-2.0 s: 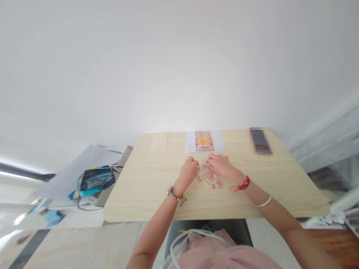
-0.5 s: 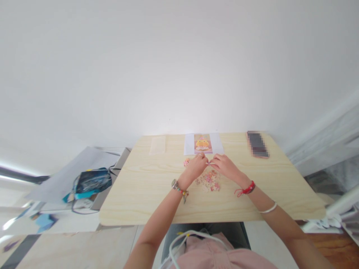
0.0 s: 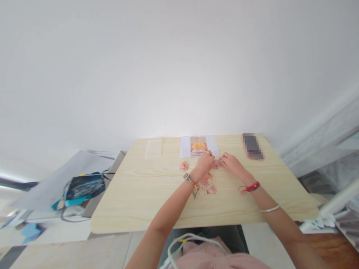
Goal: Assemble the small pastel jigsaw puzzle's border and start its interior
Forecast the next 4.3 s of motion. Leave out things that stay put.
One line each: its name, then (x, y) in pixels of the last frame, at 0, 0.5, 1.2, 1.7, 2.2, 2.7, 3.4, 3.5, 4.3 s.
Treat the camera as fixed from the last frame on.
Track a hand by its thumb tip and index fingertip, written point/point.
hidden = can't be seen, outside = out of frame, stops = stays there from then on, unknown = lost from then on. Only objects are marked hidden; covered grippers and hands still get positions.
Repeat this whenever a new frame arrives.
small pastel puzzle piece: hidden hidden (193, 167) (205, 162) (215, 162) (185, 164) hidden hidden hidden
left hand: (212, 160)/(212, 161) (194, 171)/(197, 169) (196, 167)/(197, 167) (206, 163)/(207, 164) (212, 161)/(212, 166) (183, 166)/(182, 168) (183, 173)/(183, 172) (186, 176)/(187, 173) (194, 174)/(195, 175)
right hand: (220, 162)/(219, 163) (204, 173)/(204, 173) (203, 167)/(203, 170) (213, 164)/(212, 167) (220, 163)/(218, 165) (189, 165)/(190, 168) (199, 171)/(198, 172) (202, 174)/(201, 174) (198, 173)/(198, 176)

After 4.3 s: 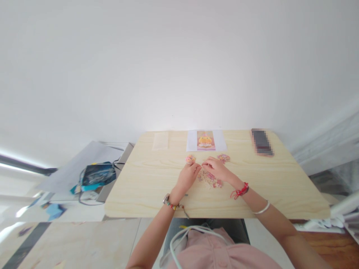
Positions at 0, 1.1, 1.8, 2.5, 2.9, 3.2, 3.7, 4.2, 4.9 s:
small pastel puzzle piece: (201, 167) (205, 165) (213, 164) hidden hidden hidden hidden hidden hidden
small pastel puzzle piece: hidden hidden hidden hidden hidden hidden (211, 171) (211, 169) (187, 160)
left hand: (200, 167)/(201, 169) (204, 168)/(204, 165) (213, 167)/(213, 163) (201, 165)/(202, 161) (204, 172)/(205, 169) (206, 174)/(208, 173) (211, 173)/(209, 174) (209, 173)/(209, 169) (186, 163)/(186, 163)
right hand: (204, 167)/(204, 170) (209, 168)/(206, 166) (218, 166)/(216, 165) (226, 165)/(222, 164) (215, 170)/(214, 172) (214, 169)/(214, 171) (215, 171)/(215, 172) (215, 170)/(216, 172) (189, 162)/(191, 162)

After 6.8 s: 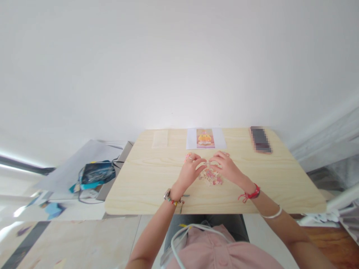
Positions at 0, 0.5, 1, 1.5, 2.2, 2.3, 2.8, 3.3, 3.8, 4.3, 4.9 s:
small pastel puzzle piece: (208, 163) (226, 157) hidden hidden hidden hidden hidden hidden hidden hidden hidden
small pastel puzzle piece: hidden hidden hidden hidden (198, 167) (198, 166) (196, 166) (193, 167) (185, 161) (185, 160) hidden
left hand: (206, 166)/(207, 162) (222, 161)/(222, 159) (211, 163)/(211, 158) (202, 170)/(204, 166) (208, 166)/(208, 167) (208, 165)/(208, 166) (207, 166)/(205, 168) (198, 167)/(198, 167) (186, 162)/(186, 163) (183, 161)/(184, 160) (196, 172)/(198, 168)
right hand: (212, 166)/(209, 163) (227, 162)/(223, 159) (233, 161)/(230, 160) (215, 167)/(211, 167) (215, 163)/(214, 166) (215, 163)/(215, 167) (215, 164)/(211, 163) (206, 166)/(206, 167) (192, 161)/(191, 161) (191, 159)/(192, 160) (206, 169)/(205, 170)

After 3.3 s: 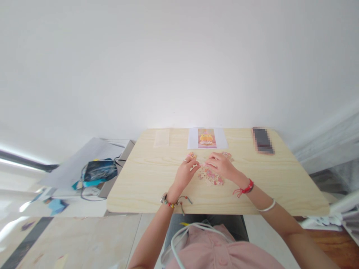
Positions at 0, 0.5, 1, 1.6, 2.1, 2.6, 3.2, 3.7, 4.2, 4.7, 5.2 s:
small pastel puzzle piece: (194, 167) (186, 161) (186, 159) hidden hidden hidden hidden hidden hidden hidden hidden
small pastel puzzle piece: hidden hidden hidden hidden hidden (201, 165) (217, 166) (230, 156) hidden hidden hidden
left hand: (199, 166)/(199, 167) (187, 162)/(187, 162) (184, 160)/(185, 159) (197, 172)/(199, 168) (198, 172)/(201, 170) (198, 165)/(199, 169) (214, 168)/(215, 167) (226, 157)/(225, 158) (206, 159)/(207, 155) (207, 166)/(211, 162) (216, 167)/(215, 167)
right hand: (207, 166)/(207, 167) (193, 161)/(192, 161) (192, 158)/(193, 159) (207, 169)/(206, 170) (206, 170)/(205, 172) (205, 167)/(205, 169) (221, 168)/(218, 169) (233, 158)/(230, 159) (230, 162)/(227, 162) (218, 168)/(219, 169) (219, 169)/(219, 165)

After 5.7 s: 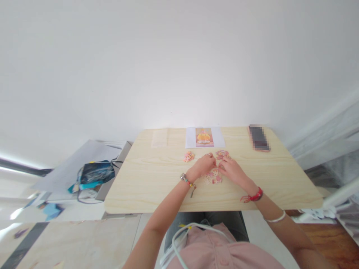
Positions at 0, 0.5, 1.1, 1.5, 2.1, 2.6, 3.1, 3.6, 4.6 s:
small pastel puzzle piece: (217, 164) (199, 161) (185, 156) hidden hidden hidden hidden hidden hidden
small pastel puzzle piece: hidden hidden hidden hidden (202, 164) (205, 161) (225, 154) hidden hidden
left hand: (215, 166)/(215, 167) (196, 162)/(197, 161) (182, 158)/(183, 155) (194, 170)/(197, 166) (200, 163)/(201, 166) (207, 161)/(208, 162) (220, 155)/(220, 155) (202, 161)/(203, 159) (199, 172)/(200, 174)
right hand: (219, 168)/(220, 169) (201, 163)/(203, 163) (189, 158)/(190, 158) (214, 166)/(211, 166) (208, 163)/(208, 165) (216, 160)/(214, 161) (229, 155)/(227, 156) (221, 166)/(217, 166) (204, 171)/(204, 174)

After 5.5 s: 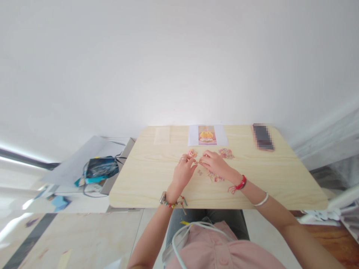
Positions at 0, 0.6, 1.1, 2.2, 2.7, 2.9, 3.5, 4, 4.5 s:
small pastel puzzle piece: (198, 162) (192, 153) hidden hidden hidden hidden hidden hidden hidden
small pastel puzzle piece: hidden hidden (200, 172) (227, 151) hidden hidden hidden hidden hidden
small pastel puzzle piece: hidden hidden hidden hidden hidden hidden (209, 168) (203, 165) (193, 155)
left hand: (196, 165)/(196, 162) (186, 166)/(187, 162) (196, 172)/(198, 172) (223, 151)/(224, 148) (206, 166)/(208, 162) (204, 169)/(208, 166) (206, 171)/(209, 168) (202, 169)/(203, 165) (190, 158)/(192, 155)
right hand: (201, 163)/(201, 164) (195, 155)/(195, 156) (202, 176)/(203, 174) (228, 151)/(230, 155) (220, 171)/(219, 171) (212, 173)/(213, 172) (212, 171)/(211, 171) (207, 167)/(206, 167) (194, 156)/(193, 156)

